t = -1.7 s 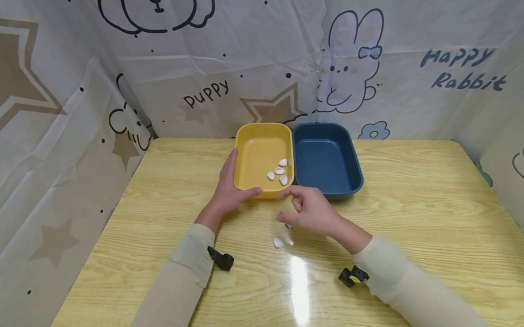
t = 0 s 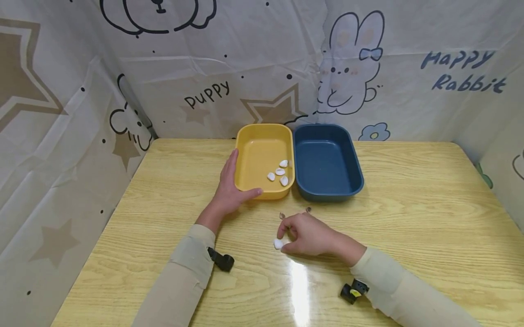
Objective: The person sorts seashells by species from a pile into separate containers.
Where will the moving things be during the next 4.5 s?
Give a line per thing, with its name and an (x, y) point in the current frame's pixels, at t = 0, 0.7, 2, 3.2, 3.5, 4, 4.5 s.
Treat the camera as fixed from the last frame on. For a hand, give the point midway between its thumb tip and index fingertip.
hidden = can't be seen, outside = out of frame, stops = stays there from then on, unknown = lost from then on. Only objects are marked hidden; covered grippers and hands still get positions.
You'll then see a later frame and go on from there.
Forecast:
white cowrie shell: (278, 243) (277, 244) (272, 200) (269, 139) (268, 139) (267, 141) (261, 162)
right hand: (280, 243) (278, 243) (274, 203) (270, 143) stops

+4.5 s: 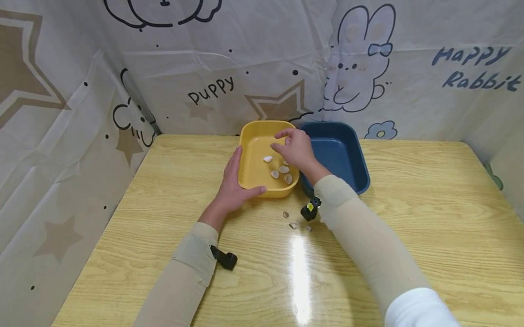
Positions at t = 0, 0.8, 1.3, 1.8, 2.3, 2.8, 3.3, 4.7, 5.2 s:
right hand: (273, 142) (277, 144) (280, 157) (283, 175) (282, 192) (284, 203) (283, 209) (283, 215) (284, 210)

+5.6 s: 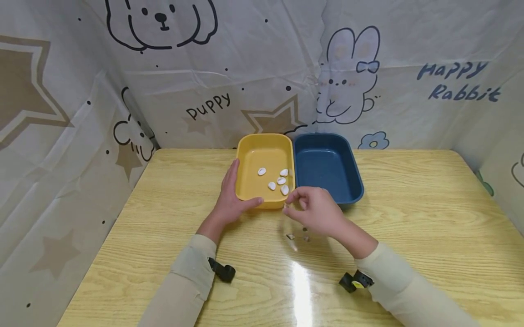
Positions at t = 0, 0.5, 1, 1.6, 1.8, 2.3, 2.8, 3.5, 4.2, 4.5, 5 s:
small gray-brown spiral shell: (285, 206) (295, 182) (302, 169) (305, 164) (305, 164) (307, 165) (308, 174) stops
right hand: (284, 207) (293, 183) (301, 170) (303, 165) (304, 164) (306, 166) (307, 164) (308, 175) (309, 201) (311, 213) (310, 219)

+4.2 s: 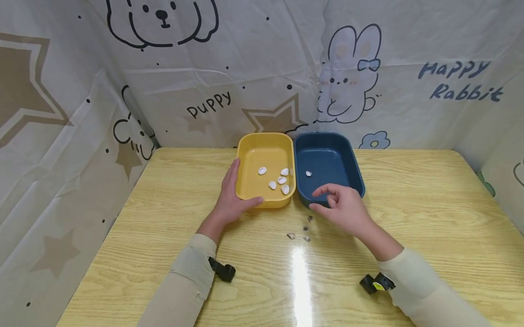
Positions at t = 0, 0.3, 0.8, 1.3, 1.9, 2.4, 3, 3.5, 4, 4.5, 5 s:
small dark-and-white spiral shell: (310, 218) (310, 218) (310, 218) (310, 218) (311, 225) stops
right hand: (310, 201) (312, 213) (311, 219) (309, 222) (310, 225) stops

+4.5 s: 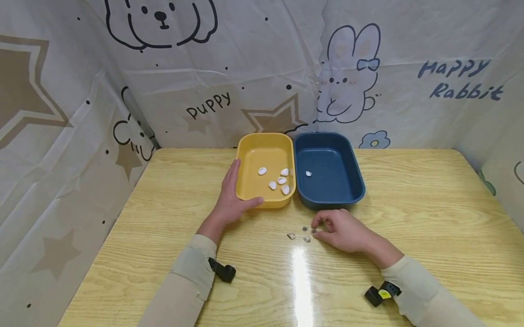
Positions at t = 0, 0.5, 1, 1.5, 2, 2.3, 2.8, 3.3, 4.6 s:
small dark-and-white spiral shell: (314, 230) (313, 228) (310, 214) (310, 179) (309, 168) (310, 168) (307, 190) stops
right hand: (311, 230) (311, 228) (308, 214) (309, 180) (307, 168) (307, 169) (304, 169) (304, 170) (305, 221)

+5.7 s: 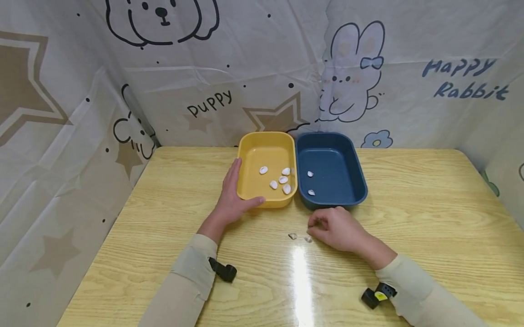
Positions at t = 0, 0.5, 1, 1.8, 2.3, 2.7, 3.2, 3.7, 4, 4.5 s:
small gray spiral shell: (309, 228) (310, 228) (310, 229) (309, 225) (309, 205) (312, 181) (314, 161) (315, 156) (314, 155) (319, 165)
right hand: (307, 228) (307, 228) (308, 228) (308, 224) (309, 206) (312, 181) (314, 162) (315, 156) stops

